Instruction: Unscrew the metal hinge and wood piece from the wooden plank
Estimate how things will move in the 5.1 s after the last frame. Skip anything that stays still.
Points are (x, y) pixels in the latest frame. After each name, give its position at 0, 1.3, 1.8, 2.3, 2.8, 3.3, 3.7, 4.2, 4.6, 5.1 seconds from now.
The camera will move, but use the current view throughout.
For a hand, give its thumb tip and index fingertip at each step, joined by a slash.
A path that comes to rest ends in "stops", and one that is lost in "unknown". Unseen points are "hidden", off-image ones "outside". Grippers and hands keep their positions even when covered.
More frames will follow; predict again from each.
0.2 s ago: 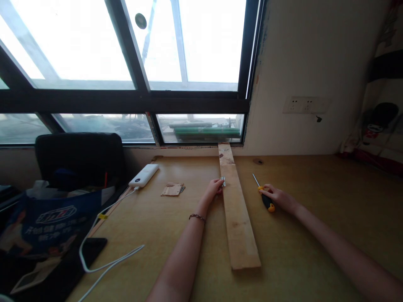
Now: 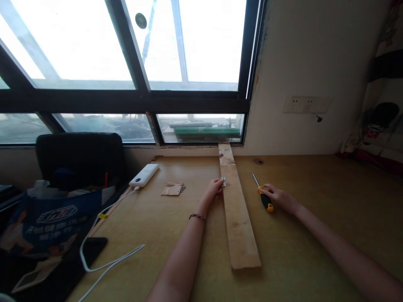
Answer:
small dark screw: hidden (223, 180) (222, 180) (223, 180) (222, 180) (223, 179) (223, 178) (222, 174) (211, 184) (192, 195)
left hand: (226, 180)/(223, 186) (226, 185)/(226, 184) (227, 185)/(226, 184) (219, 177)/(218, 176) (225, 181)/(221, 178) (226, 179)/(226, 178) (225, 180)/(225, 177) (224, 173)/(221, 173) (208, 178)/(207, 182) (195, 193)/(191, 189)
right hand: (276, 195)/(261, 190) (233, 186)/(227, 184) stops

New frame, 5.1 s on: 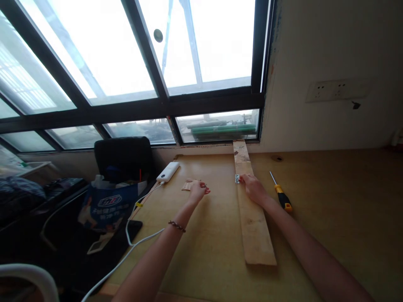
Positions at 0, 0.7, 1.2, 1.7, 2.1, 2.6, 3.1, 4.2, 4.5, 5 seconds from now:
yellow and black screwdriver: (280, 192) (280, 192) (280, 192) (280, 192) (280, 192) (280, 192) (278, 191) (280, 191) (259, 190) (238, 204)
small metal hinge: (237, 179) (237, 178) (237, 179) (235, 179) (234, 177) (191, 184) (191, 185) (187, 187) stops
left hand: (210, 188)/(207, 185) (203, 185)/(200, 184) (208, 183)/(206, 180) (232, 180)/(231, 180) (238, 182)/(235, 181) (193, 186)/(192, 185) (189, 186)/(188, 186) (201, 184)/(201, 183) (244, 199)/(243, 198) (244, 211)/(240, 207)
right hand: (245, 182)/(240, 181) (244, 181)/(240, 181) (245, 181)/(240, 180) (245, 181)/(240, 181) (246, 182)/(239, 178) (274, 202)/(263, 189) (280, 200)/(273, 191) (282, 200)/(281, 192) (264, 205)/(262, 190) (252, 246)/(244, 210)

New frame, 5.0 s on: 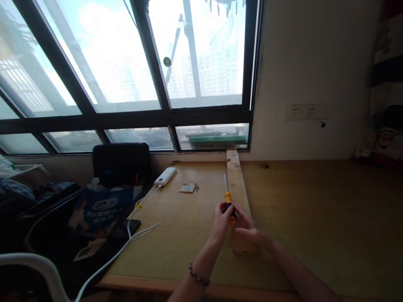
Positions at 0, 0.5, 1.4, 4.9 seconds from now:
yellow and black screwdriver: (229, 200) (201, 190) stops
long wooden plank: (239, 199) (239, 199) (239, 199) (166, 196)
left hand: (233, 205)/(230, 204) (202, 195)/(200, 193) (203, 193)/(199, 191) (189, 192)/(187, 188)
right hand: (237, 230)/(232, 204) (252, 202)/(249, 195) (254, 199)/(251, 195) (254, 199)/(255, 204)

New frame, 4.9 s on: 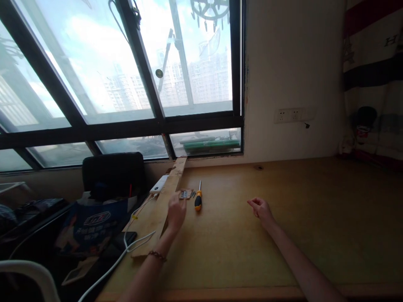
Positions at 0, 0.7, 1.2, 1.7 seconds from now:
left hand: (186, 198)/(183, 194) (241, 204)/(237, 192) unknown
right hand: (248, 200)/(250, 204) (228, 209)/(226, 195) unknown

